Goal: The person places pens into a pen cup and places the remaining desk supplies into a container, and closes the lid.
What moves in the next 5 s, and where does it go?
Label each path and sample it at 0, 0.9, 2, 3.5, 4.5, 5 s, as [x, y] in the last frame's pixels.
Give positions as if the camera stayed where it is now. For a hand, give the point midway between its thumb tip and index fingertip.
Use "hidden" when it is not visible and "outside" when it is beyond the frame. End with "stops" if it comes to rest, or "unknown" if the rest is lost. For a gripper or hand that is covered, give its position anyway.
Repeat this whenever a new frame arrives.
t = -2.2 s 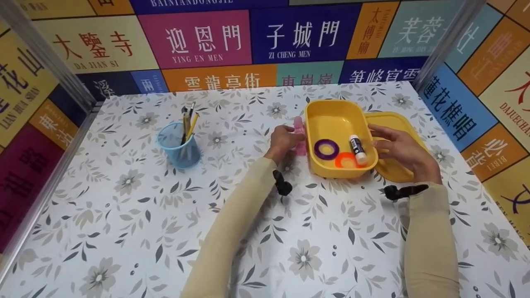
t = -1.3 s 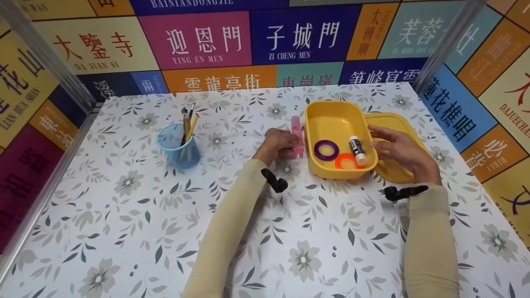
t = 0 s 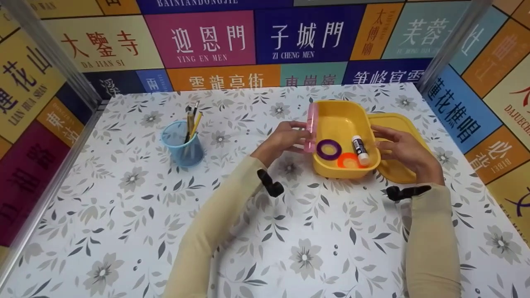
pink plastic ruler: [311, 127] [333, 125] [343, 129] [347, 139] stops
left hand: [315, 128] [337, 123] [349, 126] [349, 134] [344, 125] [330, 121]

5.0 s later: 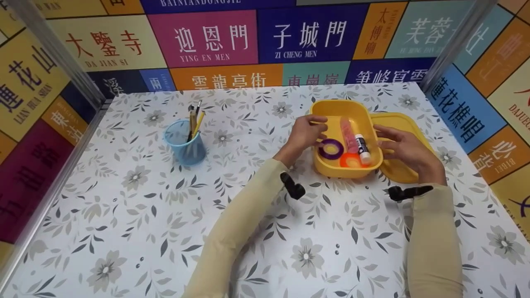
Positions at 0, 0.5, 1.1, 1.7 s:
left hand: [332, 120] [318, 122] [318, 133] [319, 133]

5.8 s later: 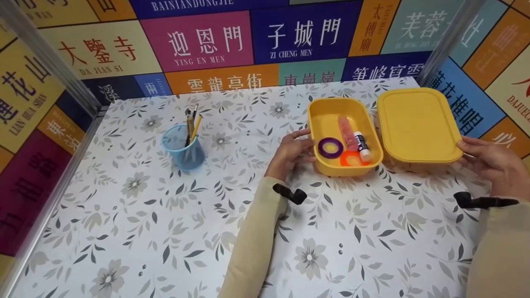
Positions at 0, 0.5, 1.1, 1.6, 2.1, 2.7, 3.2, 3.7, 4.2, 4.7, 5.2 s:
yellow container lid: hidden hidden [387, 104] [367, 116] [354, 123] [347, 126] [345, 130] stops
left hand: [318, 133] [318, 133] [318, 133] [319, 133] [319, 134] [317, 131] [320, 131] [319, 131] [317, 122] [323, 117] [323, 122]

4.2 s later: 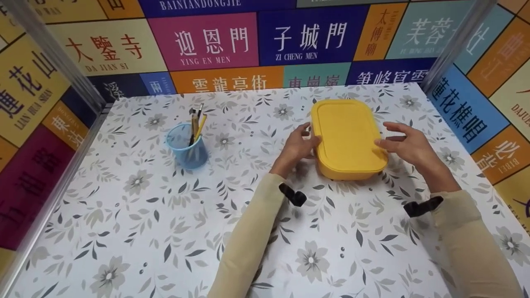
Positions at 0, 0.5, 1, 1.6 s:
right hand: [382, 128] [364, 124] [364, 126] unknown

